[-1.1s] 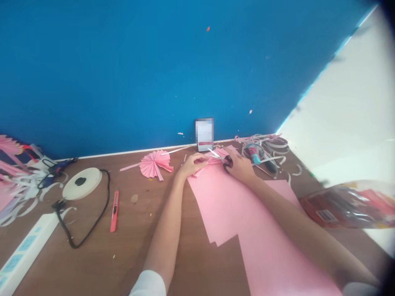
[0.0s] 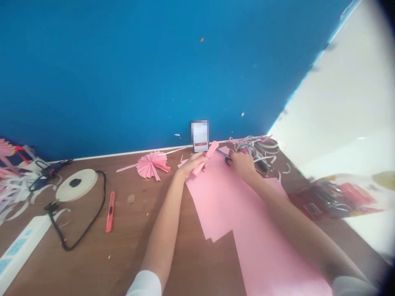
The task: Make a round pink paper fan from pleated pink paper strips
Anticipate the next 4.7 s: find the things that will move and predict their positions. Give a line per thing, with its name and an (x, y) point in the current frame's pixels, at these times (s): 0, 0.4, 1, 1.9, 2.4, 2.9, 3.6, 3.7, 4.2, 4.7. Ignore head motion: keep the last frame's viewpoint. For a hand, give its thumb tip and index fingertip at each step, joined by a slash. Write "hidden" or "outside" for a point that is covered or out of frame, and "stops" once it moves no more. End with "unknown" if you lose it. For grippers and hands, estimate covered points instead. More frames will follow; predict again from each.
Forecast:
thin white tape roll: hidden hidden (252, 143) (245, 142) (237, 141) (213, 165) (215, 164) stops
right hand: (230, 158)/(231, 156) (236, 155)/(234, 150) (246, 150)/(246, 144) (252, 134)/(254, 131) (234, 142)/(232, 145) (218, 158)/(215, 159) (223, 157)/(219, 153) (218, 162)/(216, 158) (214, 167)/(213, 167) (213, 165)/(214, 151)

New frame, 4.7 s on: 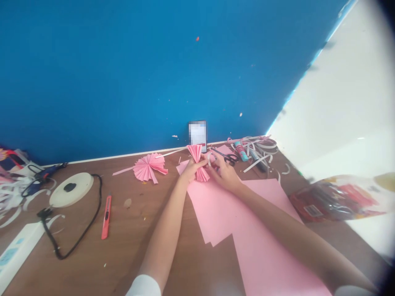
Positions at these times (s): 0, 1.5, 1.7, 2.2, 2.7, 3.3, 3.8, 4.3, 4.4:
pleated pink paper strip: (198, 164) (198, 162) (200, 163) (192, 154) (201, 156) (204, 154) (207, 152) (214, 154) (213, 155)
thin white tape roll: (215, 164) (222, 166) (220, 164) (231, 147) (220, 166) (223, 163) (225, 161) (215, 170) (212, 170)
left hand: (209, 161)/(206, 160) (199, 153)/(204, 155) (198, 152)/(206, 156) (200, 153)/(198, 152) (209, 157)/(210, 156) (207, 155)/(204, 153) (197, 151)/(194, 152) (205, 154)/(205, 152) (205, 154)/(207, 152)
right hand: (212, 168)/(212, 153) (217, 162)/(216, 163) (217, 158)/(215, 160) (228, 147)/(227, 147) (215, 163)/(213, 162) (218, 163)/(215, 158) (222, 160)/(219, 154) (210, 169)/(207, 169) (211, 165)/(209, 167)

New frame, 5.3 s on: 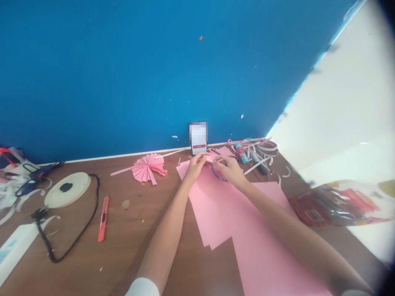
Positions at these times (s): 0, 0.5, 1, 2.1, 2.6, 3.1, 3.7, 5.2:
thin white tape roll: (220, 170) (220, 169) (220, 170) (221, 170) (232, 164) (237, 166) hidden hidden
right hand: (215, 162)/(215, 164) (215, 161)/(215, 163) (215, 161)/(215, 163) (215, 160)/(214, 163) (228, 162)/(224, 163) (233, 161)/(232, 165) (237, 161)/(236, 165) (232, 165)/(229, 163)

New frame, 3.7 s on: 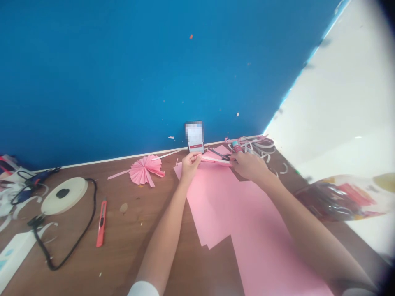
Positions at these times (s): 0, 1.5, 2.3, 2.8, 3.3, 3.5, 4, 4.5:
pleated pink paper strip: (213, 159) (211, 159) (200, 159) (197, 156) (192, 163) (193, 163) (191, 161) (191, 161)
left hand: (201, 156)/(202, 154) (200, 155)/(200, 153) (208, 160)/(210, 160) (200, 154)/(204, 157) (213, 161)/(215, 161) (215, 162)/(216, 161) (211, 162)/(214, 163) (210, 162)/(211, 163)
right hand: (234, 159)/(233, 163) (230, 163)/(226, 161) (221, 163)/(219, 161) (220, 159)/(218, 163) (218, 162)/(216, 165) (220, 161)/(217, 164) (217, 163)/(218, 166) (216, 164)/(218, 167)

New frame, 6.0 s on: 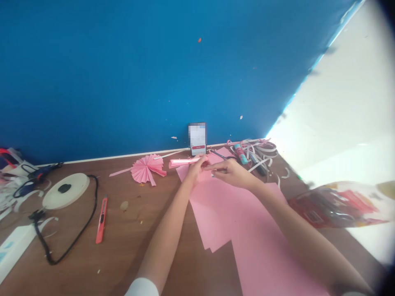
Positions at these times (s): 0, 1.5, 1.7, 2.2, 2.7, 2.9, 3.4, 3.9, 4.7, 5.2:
pleated pink paper strip: (186, 162) (212, 154) (214, 153) (221, 153) (216, 158) (219, 156) (219, 159) (221, 158) (222, 160) (206, 170)
thin white tape roll: (220, 172) hidden (224, 171) (227, 170) (226, 171) (226, 170) (226, 171) (228, 170) (229, 171) hidden
left hand: (207, 158)/(208, 158) (216, 167)/(214, 171) (219, 172)/(218, 174) (215, 163)/(221, 167) (215, 164)/(219, 169) (215, 163)/(221, 167) (216, 165)/(219, 170) (218, 166)/(222, 165) (217, 170)/(223, 163) (210, 159)/(215, 164)
right hand: (218, 171)/(206, 168) (212, 166)/(210, 161) (212, 165)/(211, 164) (215, 161)/(216, 164) (216, 161)/(215, 163) (216, 161)/(216, 164) (220, 156)/(217, 159) (232, 147)/(227, 153) (234, 146)/(230, 153) (219, 159)/(215, 157)

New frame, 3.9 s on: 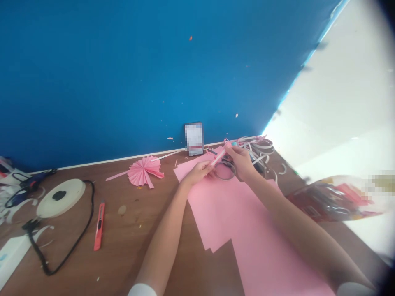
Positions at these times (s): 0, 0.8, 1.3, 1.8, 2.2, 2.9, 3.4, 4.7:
pleated pink paper strip: (218, 158) (219, 159) (203, 170) (203, 171) (202, 171) (205, 175) (203, 176) (206, 180)
left hand: (214, 166)/(219, 165) (214, 171)/(219, 163) (207, 159)/(212, 164) (209, 160)/(213, 158) (209, 161)/(212, 157) (212, 168)/(215, 161) (214, 165)/(214, 168) (213, 164)/(215, 161)
right hand: (228, 146)/(224, 152) (230, 145)/(227, 152) (215, 159)/(212, 156) (219, 165)/(213, 151) (221, 166)/(214, 152) (218, 165)/(211, 161) (217, 166)/(213, 156) (216, 165)/(214, 154)

